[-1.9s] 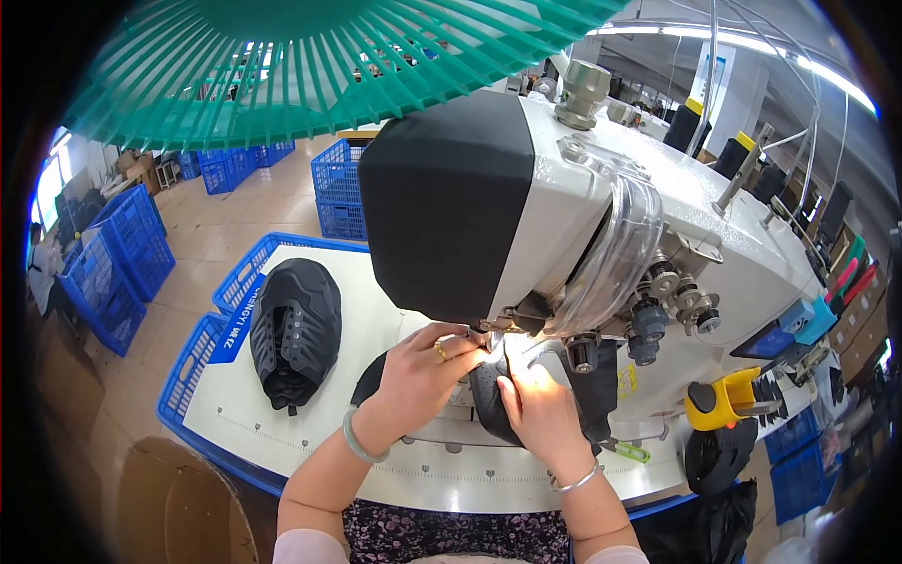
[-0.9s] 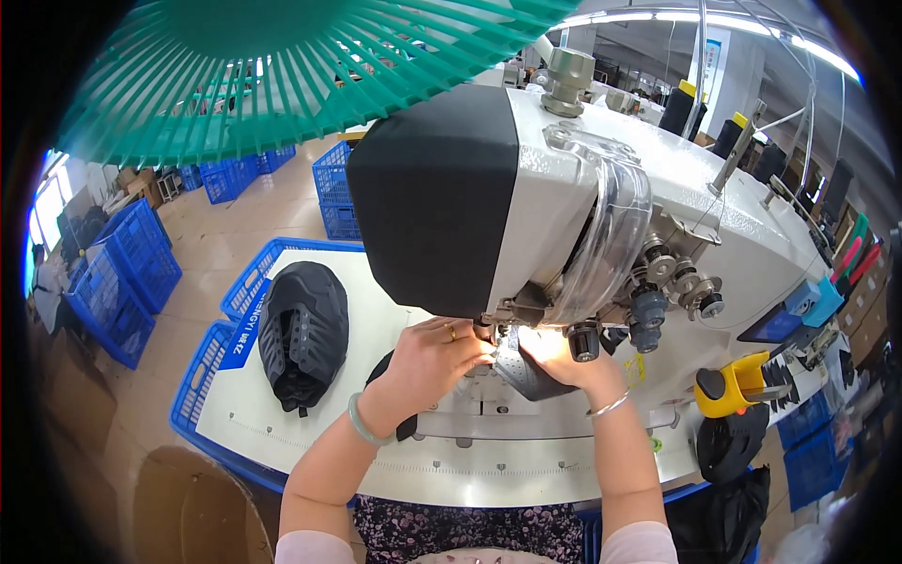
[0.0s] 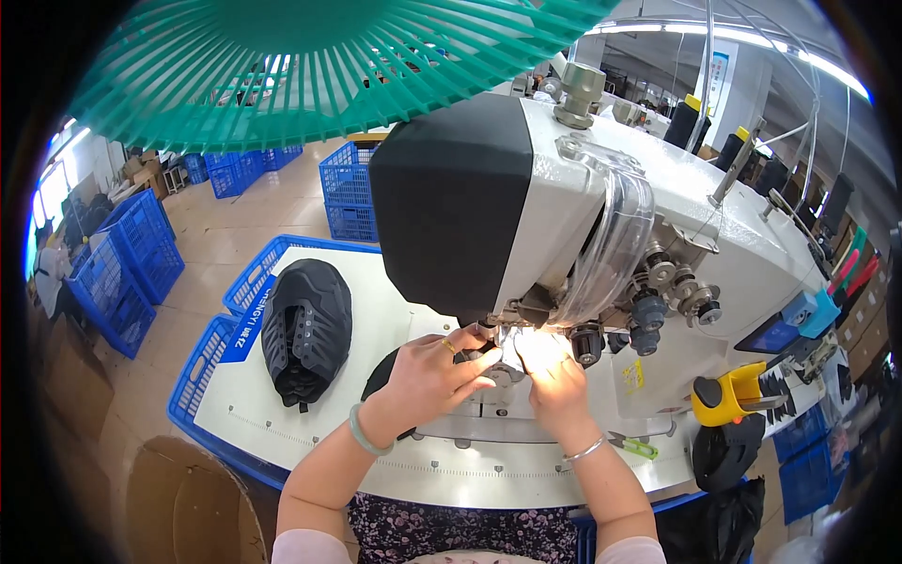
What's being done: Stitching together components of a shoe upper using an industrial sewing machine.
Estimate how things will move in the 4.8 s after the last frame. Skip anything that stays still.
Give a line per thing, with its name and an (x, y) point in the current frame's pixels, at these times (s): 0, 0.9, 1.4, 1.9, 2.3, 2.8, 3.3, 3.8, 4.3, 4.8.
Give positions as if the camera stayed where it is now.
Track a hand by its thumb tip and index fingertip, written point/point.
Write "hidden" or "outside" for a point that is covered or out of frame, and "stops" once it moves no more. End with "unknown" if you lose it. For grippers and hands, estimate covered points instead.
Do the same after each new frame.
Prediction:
black shoe upper with toe cap: (513, 352) (513, 343) (436, 396) (470, 458) (472, 454) (470, 457) (472, 468) (468, 477) stops
left hand: (489, 386)/(497, 356) (480, 299)/(481, 275) (427, 349)/(421, 336) (479, 403)/(490, 409) (488, 400)/(499, 407) (479, 402)/(484, 415) (479, 408)/(490, 423) (481, 441)/(486, 443) (467, 432)/(482, 436) (464, 428)/(479, 440)
right hand: (536, 372)/(521, 345) (541, 360)/(538, 333) (485, 388)/(472, 349) (505, 404)/(487, 414) (515, 384)/(503, 419) (505, 395)/(506, 424) (497, 418)/(482, 430) (498, 419)/(479, 436) (497, 423)/(485, 445) (492, 429)/(487, 449)

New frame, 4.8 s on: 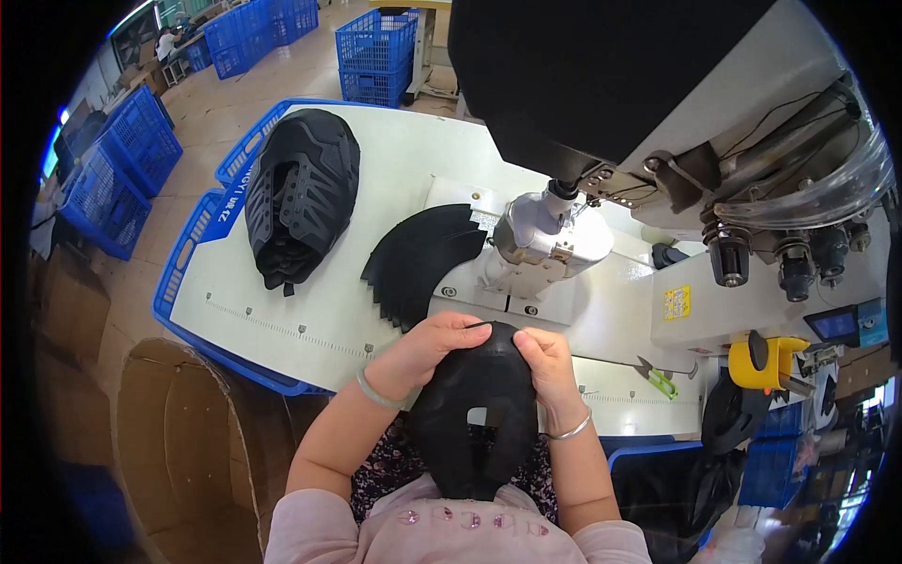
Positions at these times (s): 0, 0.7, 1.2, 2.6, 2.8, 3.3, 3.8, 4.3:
left hand: (485, 326)/(499, 343) (487, 336)/(501, 347) (478, 324)/(494, 331) (461, 416)/(440, 320) (454, 414)/(447, 324) (457, 421)/(443, 325) (462, 428)/(446, 330) (462, 427)/(443, 327)
right hand: (515, 331)/(504, 354) (501, 340)/(489, 351) (522, 316)/(504, 342) (535, 396)/(533, 343) (528, 403)/(538, 346) stops

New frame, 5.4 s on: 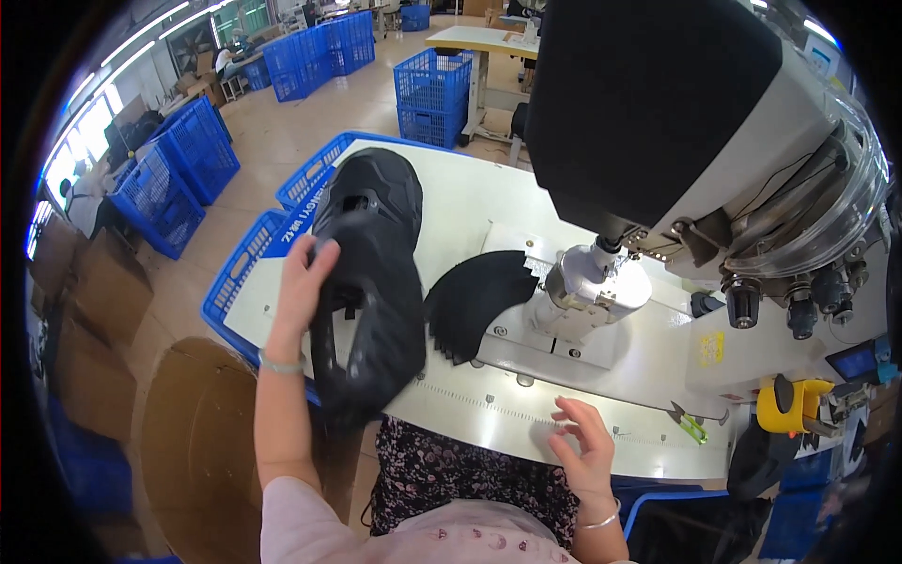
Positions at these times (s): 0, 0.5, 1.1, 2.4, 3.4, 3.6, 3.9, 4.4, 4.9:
black shoe upper with toe cap: (369, 310) (368, 229) stops
black mesh shoe upper: (761, 457) (761, 457) (754, 459) (628, 320) (628, 336) (623, 335) (622, 325) stops
curved black toe strip: (471, 293) (471, 293) (471, 293) (516, 307) (569, 295) (568, 295) (553, 321) (511, 377) (513, 372)
left hand: (338, 248)/(330, 251) (323, 181)/(314, 178) (440, 291)/(442, 281) (528, 325)/(561, 279) (569, 325)/(583, 303) (568, 324)/(584, 303) (554, 326)/(581, 302) (559, 324)/(583, 304) (558, 316)/(586, 296)
right hand: (550, 440)/(560, 399) (692, 449)/(699, 437) (762, 467)/(775, 459) (616, 359)/(610, 337) (628, 366)/(607, 327) (627, 364)/(606, 325) (632, 356)/(608, 323) (634, 350)/(609, 321) (633, 342)/(611, 312)

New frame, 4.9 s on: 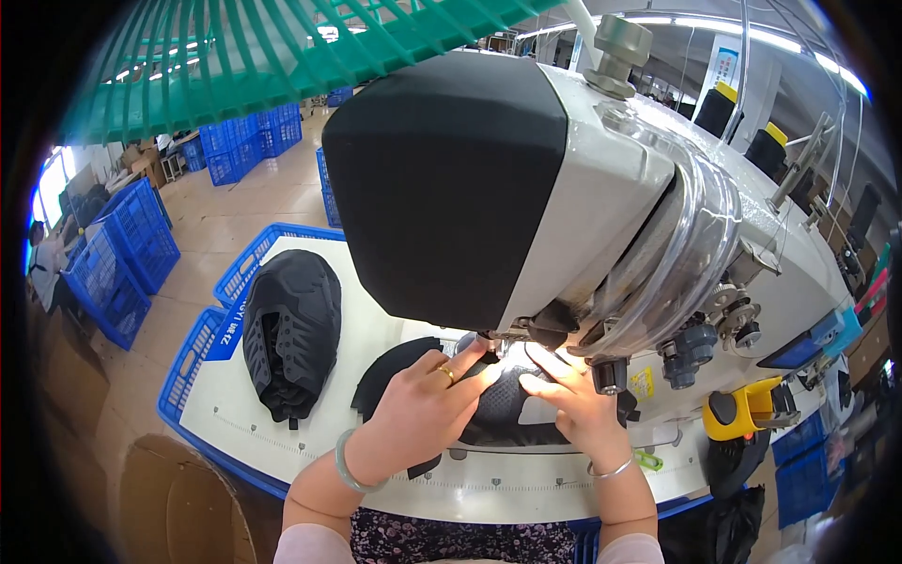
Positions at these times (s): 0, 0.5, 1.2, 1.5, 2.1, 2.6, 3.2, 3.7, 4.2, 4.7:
black mesh shoe upper: (513, 402) (540, 387) (546, 390) (546, 388) (537, 393) (531, 384) (533, 362) (530, 368) (529, 359) (534, 354)
curved black toe strip: (431, 454) (447, 446) (448, 447) (451, 445) (488, 428) (499, 424) (517, 396) (515, 425) (521, 412) (516, 387)
left hand: (469, 396)/(491, 374) (474, 395)/(491, 370) (470, 396)/(489, 370) (474, 396)/(491, 367) (442, 408)/(486, 378) (444, 405)/(489, 377) (473, 384)/(492, 364) (465, 401)/(492, 380) (464, 393)/(495, 371) (473, 379)/(487, 361)
right hand: (555, 402)/(523, 382) (500, 428)/(510, 384) (505, 427)/(510, 382) (510, 421)/(511, 378) (538, 405)/(534, 377) (527, 425)/(518, 378) (546, 414)/(515, 396) (522, 428)/(517, 404) (519, 416)/(520, 392) (531, 402)/(512, 388)

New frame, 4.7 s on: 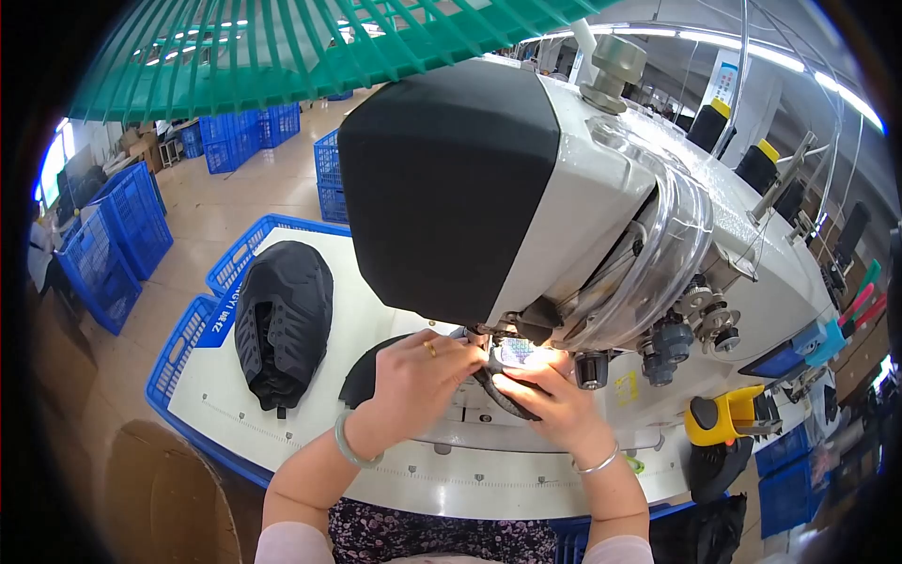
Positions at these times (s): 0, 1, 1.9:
left hand: (462, 374)/(476, 357) (464, 376)/(478, 358) (457, 392)/(476, 368)

